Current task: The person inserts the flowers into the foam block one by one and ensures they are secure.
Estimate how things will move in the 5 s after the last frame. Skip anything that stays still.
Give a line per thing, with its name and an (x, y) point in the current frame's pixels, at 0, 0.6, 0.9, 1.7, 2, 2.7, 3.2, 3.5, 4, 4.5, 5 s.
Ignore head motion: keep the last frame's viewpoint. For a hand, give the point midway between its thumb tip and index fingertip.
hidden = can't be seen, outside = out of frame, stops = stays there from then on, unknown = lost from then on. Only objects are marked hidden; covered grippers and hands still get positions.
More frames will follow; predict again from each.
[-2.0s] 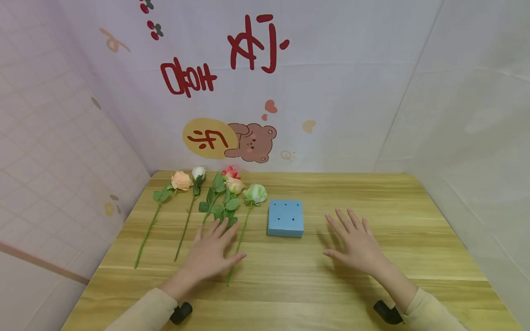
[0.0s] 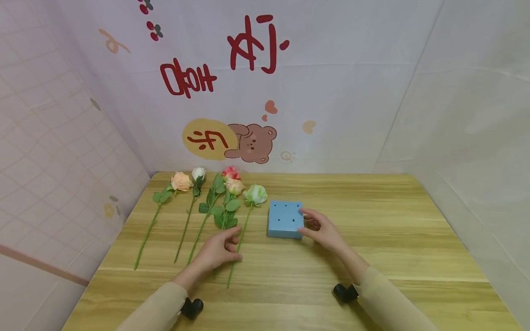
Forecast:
light green rose: (249, 212) (249, 212) (250, 213) (254, 211) (257, 207) (263, 178) (272, 162) (278, 156) (292, 154) (292, 155) (296, 156)
left hand: (241, 244) (243, 244) (244, 243) (243, 242) (246, 239) (259, 207) (272, 194) (280, 186) (292, 182) (295, 179) (298, 179)

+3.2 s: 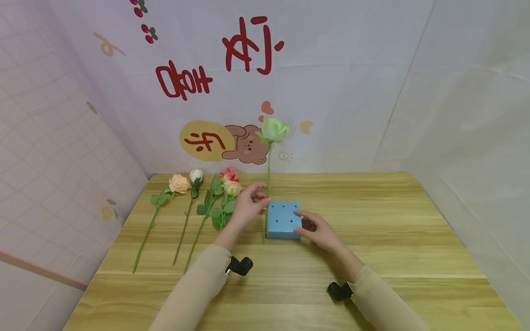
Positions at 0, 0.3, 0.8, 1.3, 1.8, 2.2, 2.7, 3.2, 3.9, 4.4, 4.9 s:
light green rose: (269, 163) (275, 157) (288, 155) (289, 155) (292, 156) (295, 159) (302, 164) (303, 168) (302, 171) (302, 177) (302, 179)
left hand: (269, 194) (277, 186) (289, 182) (292, 179) (295, 179) (296, 180) (300, 183) (301, 187) (300, 190) (297, 194) (297, 195)

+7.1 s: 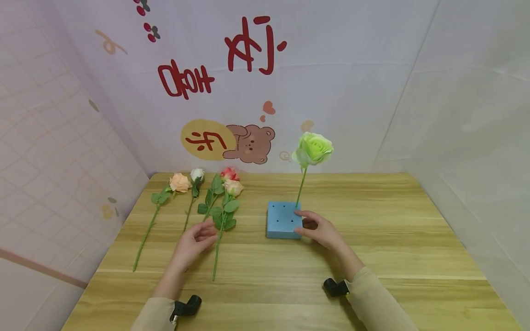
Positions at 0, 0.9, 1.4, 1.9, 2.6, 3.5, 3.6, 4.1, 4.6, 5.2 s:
red rose with leaves: (212, 203) (212, 203) (212, 203) (212, 203) (213, 201) (209, 169) (211, 165) (234, 155) (257, 151) (278, 144)
left hand: (213, 232) (192, 229) (197, 237) (197, 237) (196, 235) (203, 212) (207, 209) (231, 201) (253, 194) (270, 187)

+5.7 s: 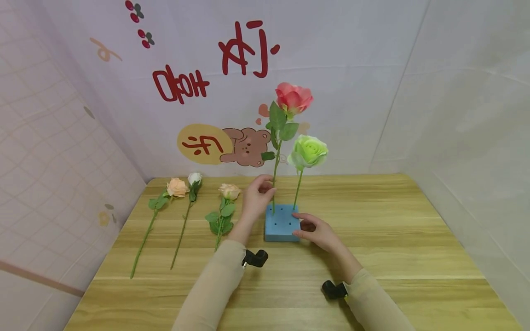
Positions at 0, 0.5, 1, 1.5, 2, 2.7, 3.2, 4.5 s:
red rose with leaves: (279, 145) (283, 148) (286, 151) (290, 154) (289, 157) stops
left hand: (275, 184) (281, 182) (283, 184) (284, 187) (284, 190) (285, 191) stops

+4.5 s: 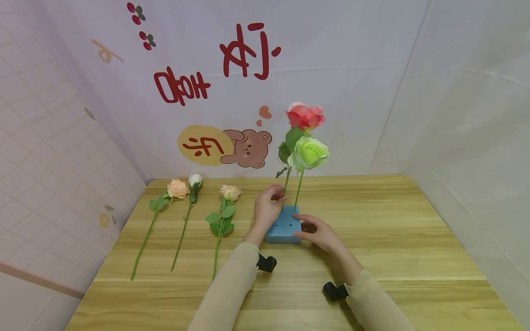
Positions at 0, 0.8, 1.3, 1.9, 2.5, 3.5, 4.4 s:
left hand: (286, 195) (281, 196) (268, 206) (240, 215) (200, 218) (180, 237) (179, 240)

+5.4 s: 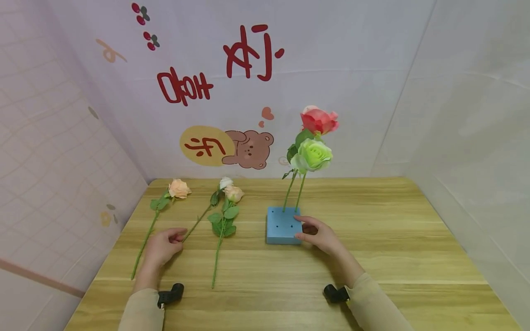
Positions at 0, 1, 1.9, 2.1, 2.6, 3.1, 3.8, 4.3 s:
white rosebud: (207, 210) (199, 201) (194, 186) (198, 182) (222, 175) (243, 170) (257, 162) (268, 164)
left hand: (180, 240) (178, 237) (186, 225) (192, 221) (217, 215) (238, 209) (260, 197) (268, 193)

